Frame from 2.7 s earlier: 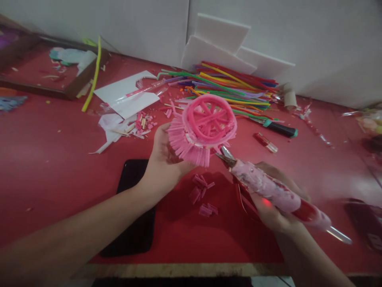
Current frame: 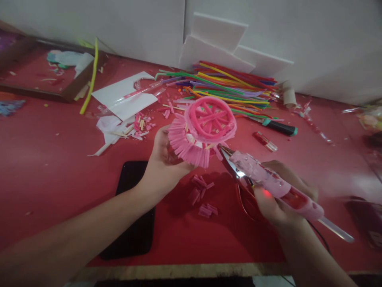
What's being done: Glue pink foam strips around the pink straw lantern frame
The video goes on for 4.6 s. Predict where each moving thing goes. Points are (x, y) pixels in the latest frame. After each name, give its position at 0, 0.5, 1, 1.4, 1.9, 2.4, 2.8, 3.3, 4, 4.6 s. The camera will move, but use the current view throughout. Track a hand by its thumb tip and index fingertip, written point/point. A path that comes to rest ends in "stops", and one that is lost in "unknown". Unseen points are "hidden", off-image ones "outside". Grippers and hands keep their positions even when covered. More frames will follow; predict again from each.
pink straw lantern frame: (204, 130) (194, 124) (187, 120) (190, 122) (196, 129) (215, 147) (218, 149) (221, 151) (223, 149) (224, 150)
pink hot glue gun: (269, 180) (272, 165) (258, 150) (263, 153) stops
left hand: (204, 164)/(182, 134) (199, 158)/(177, 132) (194, 150)/(174, 132) (197, 155)/(177, 133) (201, 161)/(180, 135) (210, 176)/(193, 138) (213, 176)/(198, 142) (212, 177)/(200, 143) (214, 181)/(208, 145) (217, 182)/(208, 143)
right hand: (255, 180)/(256, 181) (262, 172)/(261, 168) (260, 157)/(271, 174) (253, 163)/(253, 163) (223, 185)/(215, 188) (238, 173)/(238, 176) (234, 172)/(236, 174) (233, 172)/(235, 175) (240, 176)/(235, 178) (238, 180)/(245, 188)

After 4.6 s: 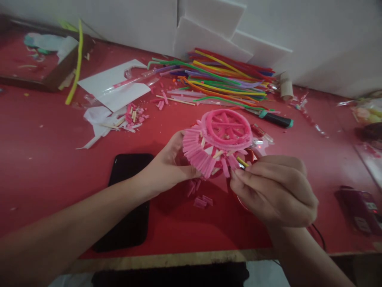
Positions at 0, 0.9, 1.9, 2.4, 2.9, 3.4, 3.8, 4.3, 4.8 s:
pink straw lantern frame: (218, 141) (217, 139) (203, 126) (184, 112) (186, 115) (189, 117) stops
left hand: (211, 173)/(202, 135) (209, 171)/(200, 139) (205, 162)/(187, 130) (196, 146)/(171, 122) (196, 147)/(171, 126) stops
right hand: (233, 171)/(239, 179) (233, 172)/(239, 170) (267, 150)/(268, 150) (237, 170)/(233, 170) (211, 193)/(204, 197) (210, 179)/(204, 174) (207, 175)/(201, 173) (206, 186)/(201, 189) (211, 181)/(204, 183)

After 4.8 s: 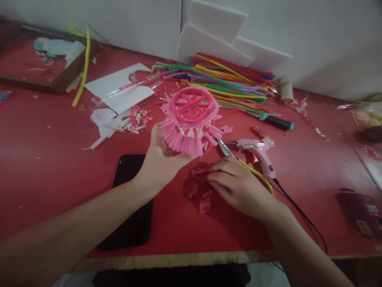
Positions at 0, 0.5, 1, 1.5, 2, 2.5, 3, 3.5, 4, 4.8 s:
pink straw lantern frame: (190, 120) (193, 122) (199, 129) (196, 126) (196, 127) (196, 126) (202, 130) stops
short pink foam strip: (207, 176) (224, 180) (220, 161) (214, 147) (209, 151) (206, 152) (210, 156) (209, 157) (207, 158) (207, 160)
short pink foam strip: hidden (227, 189) (227, 180) stops
left hand: (199, 151)/(177, 127) (200, 155)/(179, 127) (204, 164)/(181, 131) (206, 160)/(177, 128) (204, 160)/(176, 128) (206, 161)/(177, 128) (207, 165)/(181, 133) (206, 166)/(182, 132) (210, 167)/(181, 129) (211, 169)/(182, 131)
right hand: (213, 182)/(206, 184) (227, 178)/(221, 180) (232, 168)/(224, 165) (224, 153)/(220, 156) (218, 157)/(215, 163) (216, 162)/(206, 159) (216, 160)/(210, 149) (214, 162)/(209, 151) (217, 162)/(212, 157) (217, 160)/(210, 159)

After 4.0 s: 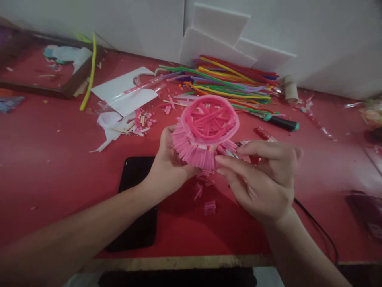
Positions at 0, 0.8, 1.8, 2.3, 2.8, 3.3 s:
pink straw lantern frame: (205, 132) (207, 133) (200, 124) (194, 120) (193, 119) (201, 123)
pink hot glue gun: hidden hidden (290, 137) (286, 157) (275, 171) (264, 183)
left hand: (215, 169)/(186, 131) (216, 171)/(186, 133) (209, 159)/(184, 128) (204, 151)/(176, 127) (203, 154)/(173, 124) (203, 159)/(176, 124)
right hand: (222, 164)/(217, 159) (222, 162)/(215, 161) (283, 157)/(292, 157) (246, 167)/(250, 159) unknown

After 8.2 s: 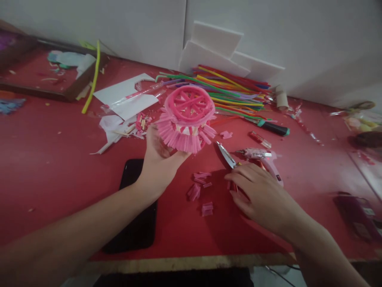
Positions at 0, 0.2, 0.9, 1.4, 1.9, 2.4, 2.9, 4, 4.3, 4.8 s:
pink straw lantern frame: (187, 119) (187, 120) (197, 129) (201, 130) (200, 129) (207, 134) (208, 134) (210, 134) (210, 134) (192, 122)
short pink foam strip: (229, 185) (228, 185) (216, 153) (215, 156) (214, 155) (214, 162) (215, 164) (216, 164) (216, 164) hidden
left hand: (196, 151)/(173, 126) (197, 150)/(173, 126) (202, 159)/(174, 128) (205, 161)/(177, 129) (205, 161)/(180, 129) (208, 167)/(186, 133) (210, 168)/(186, 133) (210, 168)/(187, 134) (211, 168)/(187, 132) (200, 155)/(176, 129)
right hand: (234, 187)/(225, 181) (230, 182)/(230, 187) (221, 161)/(218, 160) (221, 163)/(213, 162) (221, 164)/(215, 150) (223, 163)/(212, 163) (218, 164)/(218, 161) (225, 166)/(218, 168) (225, 165)/(218, 170) (219, 182)/(217, 183)

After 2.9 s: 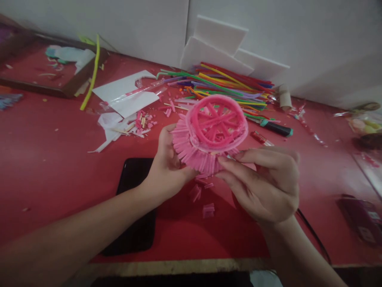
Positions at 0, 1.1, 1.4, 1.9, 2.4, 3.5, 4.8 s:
pink straw lantern frame: (211, 133) (212, 133) (213, 133) (193, 121) (191, 119) (193, 121) (211, 136)
short pink foam strip: hidden hidden hidden hidden hidden (208, 173) (225, 159)
left hand: (212, 169)/(187, 132) (212, 168)/(188, 132) (213, 168)/(188, 131) (202, 155)/(177, 127) (201, 149)/(176, 128) (201, 153)/(177, 127) (209, 166)/(190, 132)
right hand: (221, 165)/(221, 161) (228, 167)/(220, 169) (228, 166)/(221, 171) (221, 183)/(219, 184) (211, 190)/(207, 190) (220, 172)/(210, 174) (236, 166)/(225, 163)

